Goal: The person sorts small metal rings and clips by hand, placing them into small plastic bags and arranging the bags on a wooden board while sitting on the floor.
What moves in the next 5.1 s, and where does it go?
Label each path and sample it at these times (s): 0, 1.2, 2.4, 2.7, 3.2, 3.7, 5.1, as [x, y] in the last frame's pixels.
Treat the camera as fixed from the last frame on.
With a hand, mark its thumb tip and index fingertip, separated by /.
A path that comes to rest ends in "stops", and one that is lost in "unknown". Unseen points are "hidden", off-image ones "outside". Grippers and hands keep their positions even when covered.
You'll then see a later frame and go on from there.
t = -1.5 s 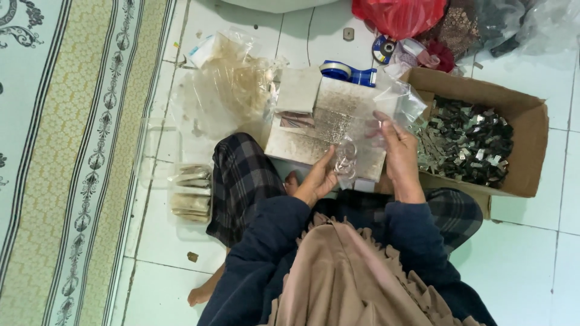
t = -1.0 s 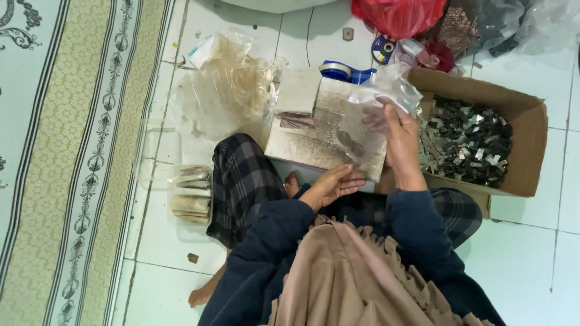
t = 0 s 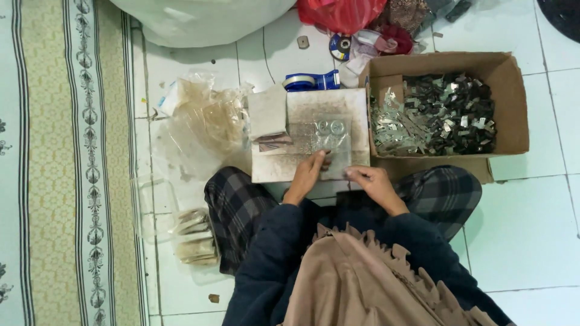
clear plastic bag with metal rings: [331, 148] [333, 140] [337, 139] [338, 148] [337, 150] [339, 177] [336, 144]
left hand: [327, 151]/[330, 152] [331, 168]/[336, 158] [324, 144]/[330, 138] [322, 153]/[329, 144] [337, 139]/[344, 125] [351, 158]/[363, 139] [337, 173]/[338, 160]
right hand: [349, 171]/[345, 170] [343, 177]/[339, 153] [352, 148]/[345, 135] [371, 175]/[361, 168] [347, 166]/[343, 160] [347, 210]/[349, 206] [347, 171]/[345, 160]

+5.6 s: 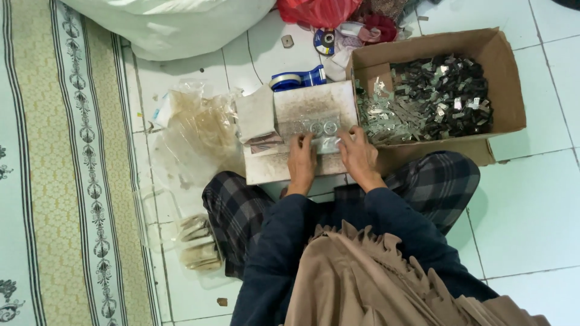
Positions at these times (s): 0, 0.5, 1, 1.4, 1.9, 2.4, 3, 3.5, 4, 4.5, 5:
clear plastic bag with metal rings: [324, 135] [323, 134] [321, 133] [322, 131] [321, 127] [320, 128] [319, 127] [320, 126] [322, 128] [312, 124] [312, 130]
left hand: [312, 145]/[313, 133] [320, 156]/[318, 146] [311, 145]/[314, 136] [317, 143]/[314, 140] [306, 139]/[315, 131] stops
right hand: [339, 145]/[338, 134] [336, 150]/[336, 143] [334, 140]/[333, 135] [333, 138]/[335, 134] [332, 120]/[334, 121] [313, 70]/[314, 70] [308, 68]/[305, 66] [332, 61]/[325, 50] [333, 60]/[327, 48] [326, 121]/[314, 112] [328, 121]/[316, 111]

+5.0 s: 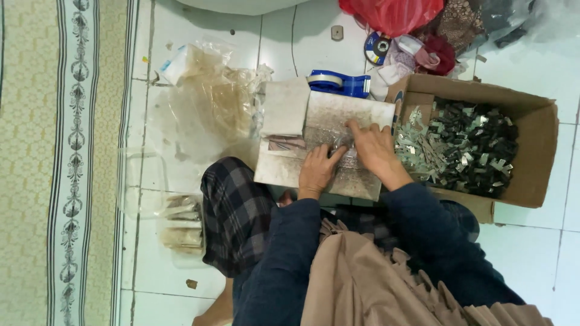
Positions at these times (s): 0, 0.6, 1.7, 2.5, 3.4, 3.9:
clear plastic bag with metal rings: [341, 147] [338, 163] [170, 211] hidden hidden hidden
clear plastic tub of rolled packets: [183, 228] [183, 228] [185, 230] [145, 268] [136, 266] [136, 266]
empty clear plastic tray: [143, 183] [143, 183] [143, 183] [143, 183] [171, 214] [175, 211]
left hand: [335, 156]/[345, 150] [327, 158]/[337, 152] [155, 254]/[140, 249] [114, 303]/[110, 293] [180, 227]/[179, 219] [230, 181]/[236, 169]
right hand: [361, 143]/[351, 128] [340, 170]/[344, 158] [176, 208]/[170, 204] [156, 235]/[145, 230] [190, 239]/[182, 236] [286, 129]/[274, 128]

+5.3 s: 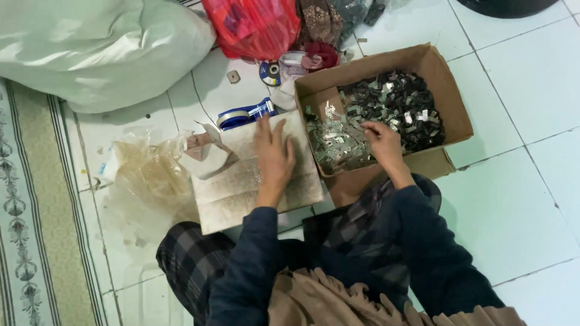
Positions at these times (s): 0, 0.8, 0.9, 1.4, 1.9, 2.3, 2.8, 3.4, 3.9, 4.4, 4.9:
flat silver metal clip: hidden hidden [350, 133] [348, 133] [304, 153] [275, 164] [246, 169] stops
flat silver metal clip: hidden hidden hidden hidden hidden hidden hidden hidden [344, 130] [258, 167] [241, 175]
left hand: [289, 137]/[283, 119] [342, 142]/[339, 134] [342, 136]/[343, 127] [347, 139]/[345, 132] [300, 159]/[296, 156] [269, 168]/[266, 164] [281, 153]/[282, 142] [336, 145]/[337, 140] [339, 139]/[343, 135] [254, 177]/[249, 170] [323, 143]/[330, 135]
right hand: [367, 128]/[362, 122] [356, 135]/[356, 134] [359, 132]/[358, 131] [357, 131]/[356, 126] [308, 157]/[309, 151] [277, 162]/[277, 153] [305, 141]/[303, 132] [349, 146]/[349, 141] [354, 130]/[349, 123] [269, 172]/[262, 163] [343, 129]/[339, 126]

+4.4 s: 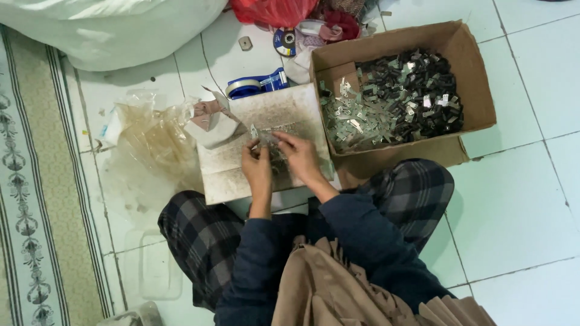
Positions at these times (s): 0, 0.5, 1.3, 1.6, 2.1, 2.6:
flat silver metal clip: [266, 139] [248, 144] stops
flat silver metal clip: hidden hidden hidden [363, 100] [366, 95] [355, 91]
left hand: [263, 147]/[258, 140] [337, 117]/[345, 109] [340, 107]/[342, 99] [339, 106]/[340, 99] [340, 108]/[343, 98] [341, 98]/[343, 83]
right hand: [279, 143]/[273, 132] [358, 105]/[355, 102] [359, 118]/[359, 116] [367, 108]/[367, 106] [369, 102]/[370, 101] [365, 104]/[368, 100]

